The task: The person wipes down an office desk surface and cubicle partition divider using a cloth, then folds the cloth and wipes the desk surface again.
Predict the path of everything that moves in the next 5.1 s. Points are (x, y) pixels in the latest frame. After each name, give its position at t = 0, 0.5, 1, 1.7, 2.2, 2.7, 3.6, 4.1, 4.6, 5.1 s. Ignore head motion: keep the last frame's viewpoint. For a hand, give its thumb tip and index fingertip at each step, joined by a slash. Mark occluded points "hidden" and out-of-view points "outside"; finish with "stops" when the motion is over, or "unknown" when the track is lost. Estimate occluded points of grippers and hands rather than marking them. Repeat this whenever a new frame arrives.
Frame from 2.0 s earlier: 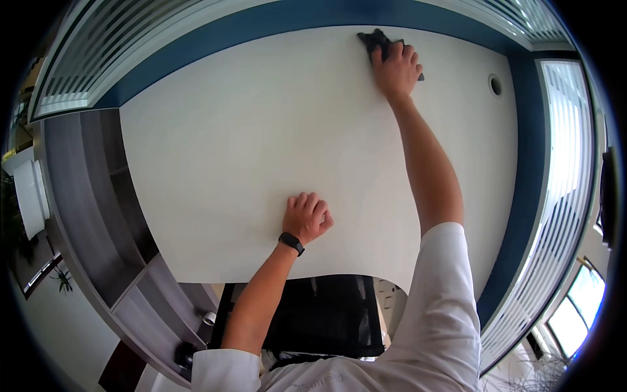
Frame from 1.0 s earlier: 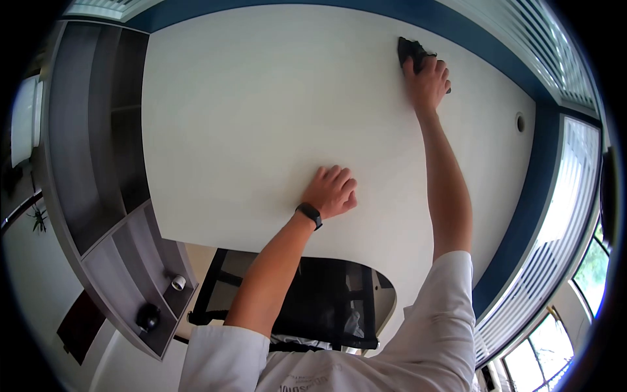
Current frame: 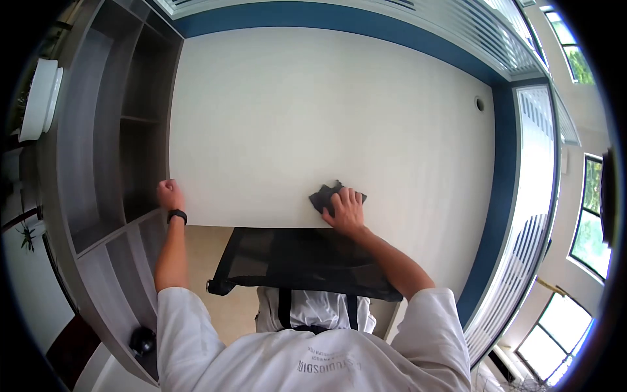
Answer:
dark gray cloth: (332, 199) (326, 154) (343, 84) (303, 34) (173, 59) (249, 50) (278, 178) (271, 72) (268, 62) (222, 172)
right hand: (327, 209)/(336, 201) (322, 164)/(332, 158) (336, 88)/(347, 88) (294, 32)/(310, 32) (168, 65)/(175, 57) (247, 56)/(255, 49) (283, 189)/(281, 178) (271, 81)/(277, 72) (265, 71)/(274, 65) (227, 181)/(223, 171)

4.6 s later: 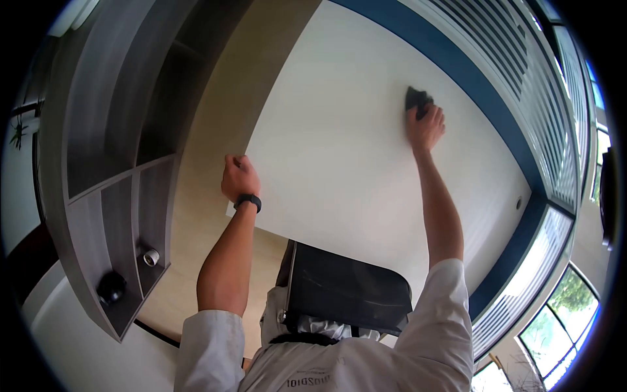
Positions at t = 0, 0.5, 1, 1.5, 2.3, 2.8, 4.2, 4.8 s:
dark gray cloth: (419, 102) (327, 194) (328, 152) (351, 73) (282, 145) (291, 83) (277, 129) (346, 30)
right hand: (412, 109)/(423, 109) (327, 204)/(333, 196) (329, 164)/(335, 153) (349, 77)/(357, 66) (283, 156)/(272, 133) (283, 90)/(294, 65) (276, 143)/(271, 112) (343, 36)/(353, 20)

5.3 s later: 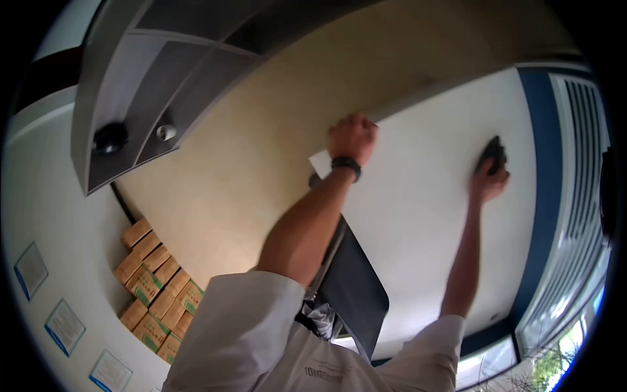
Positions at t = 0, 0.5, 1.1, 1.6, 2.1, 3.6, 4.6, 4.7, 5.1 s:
dark gray cloth: (493, 157) (399, 325) (330, 379) (249, 332) (199, 289) (271, 356) outside outside outside
left hand: (367, 123)/(362, 124) (378, 110)/(368, 110) (411, 117)/(403, 110) (414, 224)/(415, 213) (375, 356)/(369, 342) (302, 360)/(303, 358) outside stops
right hand: (490, 159)/(502, 159) (402, 317)/(406, 316) (334, 382)/(332, 379) (203, 227)/(199, 225) (201, 291)/(198, 290) (275, 358)/(275, 355) outside outside outside

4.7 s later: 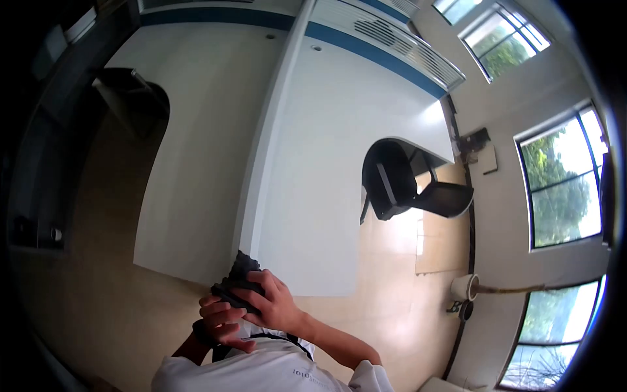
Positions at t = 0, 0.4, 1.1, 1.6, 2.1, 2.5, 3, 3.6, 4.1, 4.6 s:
dark gray cloth: (240, 282) (225, 281) (281, 306) (267, 292) (259, 294) (322, 324) (320, 339) (270, 287) (270, 296) (254, 296)
left hand: (256, 347)/(240, 326) (239, 346)/(218, 305) (286, 305)/(251, 309) (255, 312)/(222, 307) (241, 333)/(206, 313) (328, 372)/(275, 360) outside (256, 274)/(244, 286) (264, 280)/(244, 293) (257, 295)/(232, 288)
right hand: (245, 307)/(238, 283) (229, 303)/(211, 278) (372, 264)/(367, 259) (437, 267)/(435, 266) (403, 224)/(399, 221) (377, 189)/(373, 187) (369, 177)/(364, 176) (405, 177)/(403, 178) (392, 173)/(389, 173) (389, 178)/(385, 178)

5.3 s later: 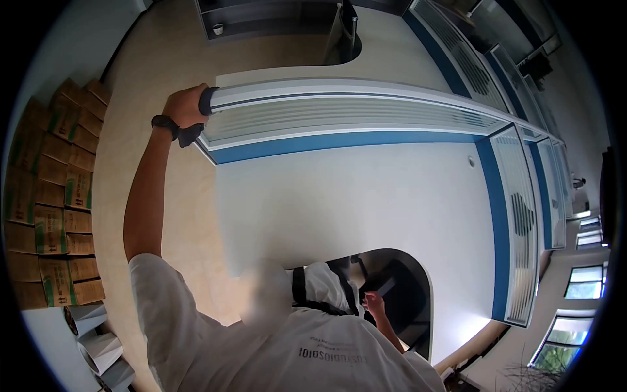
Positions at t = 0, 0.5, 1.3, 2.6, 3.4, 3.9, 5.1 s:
dark gray cloth: (198, 115) (199, 115) (198, 114) (237, 98) (264, 95) (201, 107) (205, 105)
left hand: (204, 118)/(207, 94) (205, 117)/(206, 94) (204, 116)/(205, 95) (262, 97)/(265, 81) (288, 99)/(289, 79) (205, 116)/(205, 89) (237, 107)/(232, 86)
right hand: (365, 295)/(364, 293) (364, 298)/(362, 297) (400, 167)/(402, 159) (378, 76)/(382, 82) stops

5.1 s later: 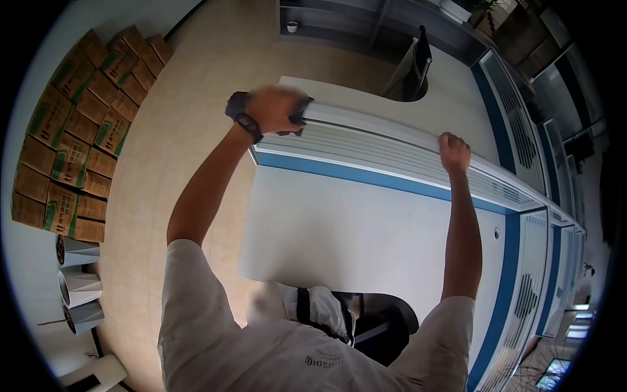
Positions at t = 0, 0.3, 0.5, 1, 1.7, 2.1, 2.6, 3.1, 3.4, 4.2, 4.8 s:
dark gray cloth: (268, 110) (346, 122) (364, 128) (365, 130) (358, 127) (361, 125) (390, 133) (422, 143) (459, 156) (515, 181) (537, 197)
left hand: (301, 125)/(301, 100) (375, 141)/(376, 117) (390, 147)/(391, 121) (324, 91)/(308, 92) (315, 91)/(305, 93) (313, 90)/(307, 91) (314, 91)/(308, 92) (314, 91)/(312, 91) (315, 89)/(311, 91) (307, 84)/(305, 87) (305, 88)/(300, 93)
right hand: (445, 135)/(445, 141) (446, 135)/(445, 141) (445, 136)/(445, 142) (443, 135)/(443, 140) (341, 133)/(343, 108) (345, 131)/(346, 111) (371, 141)/(376, 118) (410, 154)/(413, 129) (448, 164)/(453, 145) (511, 181)/(514, 170) (534, 195)/(537, 187)

